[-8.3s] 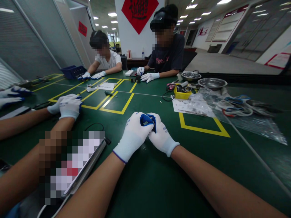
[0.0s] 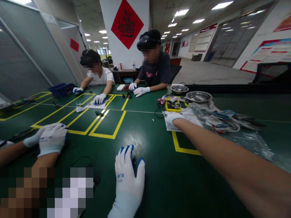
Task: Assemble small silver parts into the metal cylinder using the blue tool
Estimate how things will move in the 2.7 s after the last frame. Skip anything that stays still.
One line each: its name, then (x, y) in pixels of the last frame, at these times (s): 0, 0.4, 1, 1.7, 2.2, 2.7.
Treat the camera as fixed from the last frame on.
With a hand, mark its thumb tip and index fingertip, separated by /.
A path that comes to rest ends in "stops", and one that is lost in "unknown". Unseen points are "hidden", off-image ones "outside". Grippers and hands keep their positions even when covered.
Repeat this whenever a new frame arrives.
left hand: (138, 161)/(132, 147) (135, 158)/(132, 147) (118, 150)/(126, 141) (121, 145)/(131, 143) (124, 151)/(129, 144) (122, 147)/(129, 143)
right hand: (161, 116)/(163, 113) (164, 115)/(164, 111) (139, 152)/(137, 144) (147, 156)/(144, 143) unknown

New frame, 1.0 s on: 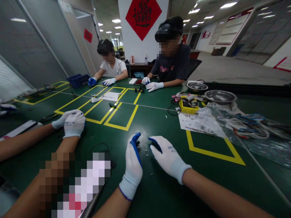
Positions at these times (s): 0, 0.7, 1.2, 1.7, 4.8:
left hand: (133, 141)/(139, 134) (136, 137)/(145, 137) (137, 143)/(142, 137) (136, 139)/(143, 136) (134, 163)/(144, 157)
right hand: (152, 145)/(149, 138) (160, 150)/(157, 138) unknown

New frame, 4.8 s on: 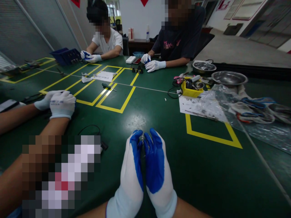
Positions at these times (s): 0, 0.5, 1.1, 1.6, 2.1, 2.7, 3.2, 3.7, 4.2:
left hand: (127, 144)/(137, 139) (126, 142)/(132, 134) (130, 125)/(136, 121) (129, 124)/(136, 121) (130, 128)/(136, 123) (130, 127)/(138, 123) (130, 128)/(138, 124) (130, 130)/(137, 125) (132, 130)/(136, 120)

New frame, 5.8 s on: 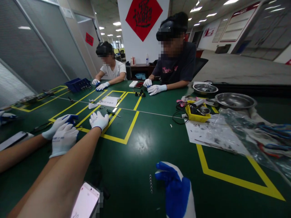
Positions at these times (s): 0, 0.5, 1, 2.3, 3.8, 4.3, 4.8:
left hand: (106, 114)/(98, 112) (108, 112)/(101, 111) (112, 117)/(108, 118) (157, 173)/(145, 152) (156, 170)/(156, 169) (158, 172)/(155, 174) (149, 157)/(148, 143)
right hand: (174, 176)/(162, 167) (170, 168)/(162, 171) (178, 175)/(166, 163) (174, 170)/(164, 160) (171, 170)/(165, 161) (175, 171)/(166, 161) unknown

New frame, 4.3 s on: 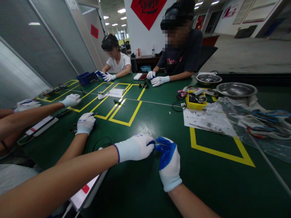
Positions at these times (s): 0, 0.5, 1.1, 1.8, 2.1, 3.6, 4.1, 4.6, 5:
left hand: (155, 145)/(153, 148) (149, 136)/(148, 126) (135, 115)/(131, 107) (131, 110)/(127, 107) (134, 117)/(126, 112) unknown

